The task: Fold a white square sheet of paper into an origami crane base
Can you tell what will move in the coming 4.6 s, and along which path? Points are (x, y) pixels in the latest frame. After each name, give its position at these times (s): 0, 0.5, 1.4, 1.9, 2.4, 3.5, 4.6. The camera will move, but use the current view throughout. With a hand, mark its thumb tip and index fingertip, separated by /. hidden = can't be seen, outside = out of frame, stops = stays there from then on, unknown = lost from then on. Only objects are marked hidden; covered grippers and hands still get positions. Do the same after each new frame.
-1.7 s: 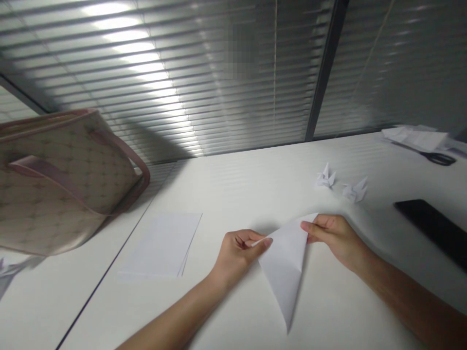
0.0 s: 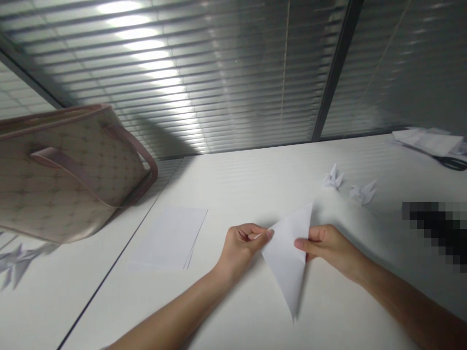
white paper sheet folded into a triangle: (288, 254) (289, 252) (296, 246) (291, 238) (288, 232) (279, 223) (274, 218)
left hand: (276, 232)/(273, 240) (277, 231)/(272, 239) (282, 244)/(274, 254) (276, 238)/(272, 251) (272, 234)/(270, 245) (264, 226)/(261, 236) (261, 223)/(258, 234)
right hand: (294, 240)/(288, 244) (292, 245)/(285, 247) (297, 239)/(303, 250) (296, 239)/(303, 251) (293, 240)/(301, 251) (292, 247)/(297, 254) (294, 257)/(296, 259)

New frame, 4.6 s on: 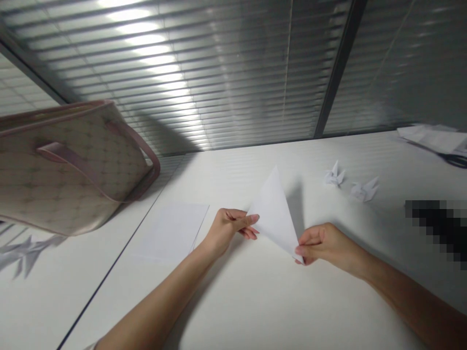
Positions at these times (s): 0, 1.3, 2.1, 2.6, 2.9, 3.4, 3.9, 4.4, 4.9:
white paper sheet folded into a triangle: (274, 214) (267, 209) (264, 208) (260, 203) (262, 202) (270, 213) (279, 210) (273, 208) (271, 218)
left hand: (261, 219)/(258, 229) (253, 212)/(250, 222) (250, 210)/(248, 219) (246, 208)/(244, 217) (248, 208)/(244, 218) (263, 215)/(261, 227) (258, 213)/(248, 205) (255, 215)/(250, 224) (246, 227)/(246, 228)
right hand: (293, 251)/(296, 254) (293, 247)/(294, 263) (295, 249)/(294, 265) (299, 232)/(299, 254) (297, 236)/(304, 255) (294, 241)/(284, 227) (305, 217)/(293, 221) (303, 217)/(296, 217) (311, 210)/(297, 214)

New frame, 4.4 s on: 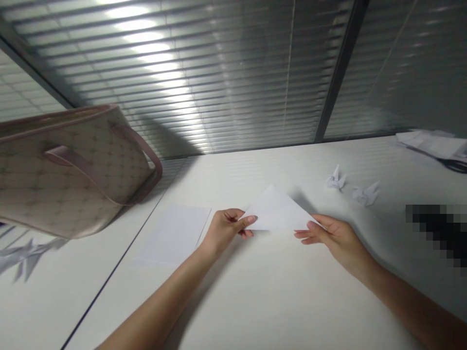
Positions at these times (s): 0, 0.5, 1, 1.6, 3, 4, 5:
white paper sheet folded into a triangle: (276, 212) (274, 222) (285, 268) (283, 247) (285, 255) (302, 289) (289, 271)
left hand: (258, 218)/(253, 228) (250, 230)/(249, 231) (256, 231)/(257, 218) (276, 228)/(280, 233) (276, 229)/(276, 238) (291, 247)/(293, 259) (285, 238)/(284, 254)
right hand: (306, 221)/(299, 221) (314, 214)/(300, 218) (298, 263)/(277, 263) (287, 243)/(290, 249) (290, 248)/(278, 234) (293, 250)/(283, 244) (285, 255)/(284, 254)

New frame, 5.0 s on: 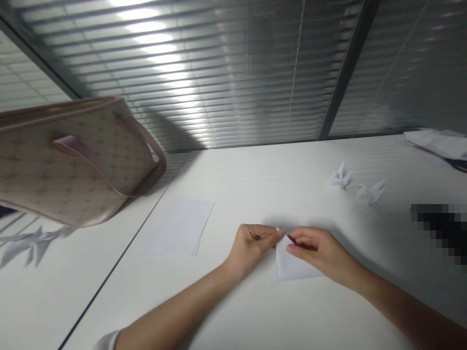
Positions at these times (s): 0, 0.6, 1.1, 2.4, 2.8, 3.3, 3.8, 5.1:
white paper sheet folded into a triangle: (290, 263) (294, 253) (303, 262) (310, 236) (309, 241) (306, 256) (311, 282) (295, 244)
left hand: (287, 232)/(286, 248) (296, 244)/(289, 252) (300, 251)/(293, 262) (295, 239)/(290, 247) (300, 240)/(295, 250) (307, 253)/(299, 262) (311, 266)/(290, 292) (300, 244)/(302, 278)
right hand: (287, 248)/(285, 248) (293, 237)/(296, 247) (292, 236)/(299, 246) (312, 216)/(312, 222) (307, 218)/(312, 227) (298, 228)/(306, 240) (291, 257)/(302, 260) (290, 239)/(289, 247)

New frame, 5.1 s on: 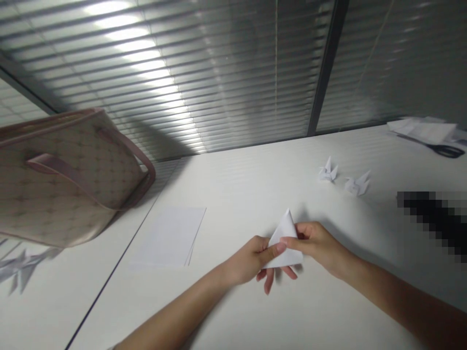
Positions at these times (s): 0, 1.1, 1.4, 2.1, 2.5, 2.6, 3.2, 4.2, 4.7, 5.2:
white paper sheet folded into a triangle: (286, 244) (286, 237) (286, 238) (289, 240) (290, 241) (290, 242) (291, 243) (283, 240) (282, 236) (279, 228)
left hand: (290, 244)/(295, 278) (281, 231)/(287, 256) (281, 232)/(286, 256) (284, 235)/(289, 261) (286, 236)/(289, 262) (286, 236)/(289, 263) (285, 238)/(288, 264) (279, 233)/(281, 256) (277, 231)/(281, 253) (274, 226)/(278, 246)
right hand: (280, 240)/(280, 248) (286, 225)/(288, 235) (289, 223)/(291, 235) (294, 217)/(295, 229) (298, 213)/(296, 222) (298, 212)/(295, 219) (304, 206)/(301, 211) (290, 224)/(293, 233) (284, 237)/(289, 247) (282, 238)/(285, 250)

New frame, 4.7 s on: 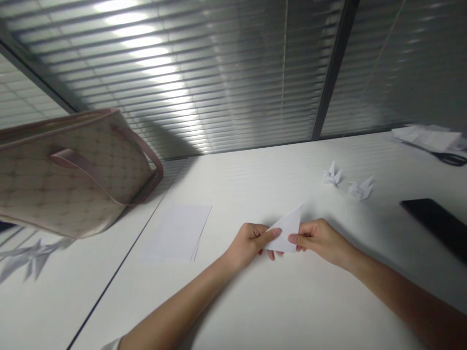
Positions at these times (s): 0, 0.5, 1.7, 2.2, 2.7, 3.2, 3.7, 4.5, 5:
white paper sheet folded into a triangle: (285, 234) (283, 227) (279, 236) (295, 239) (298, 240) (295, 245) (293, 246) (291, 255) (289, 255)
left hand: (282, 230)/(284, 251) (278, 224)/(281, 245) (277, 232)/(273, 233) (296, 253)/(300, 242) (300, 258)/(308, 247) (299, 247)/(307, 254) (292, 241)/(297, 256) (292, 245)/(298, 250) (291, 244)/(294, 252)
right hand: (288, 235)/(292, 245) (286, 237)/(288, 249) (295, 251)/(284, 250) (294, 223)/(294, 227) (296, 222)/(301, 228) (292, 226)/(298, 223) (295, 231)/(294, 226) (299, 242)/(300, 240) (299, 241)/(297, 241)

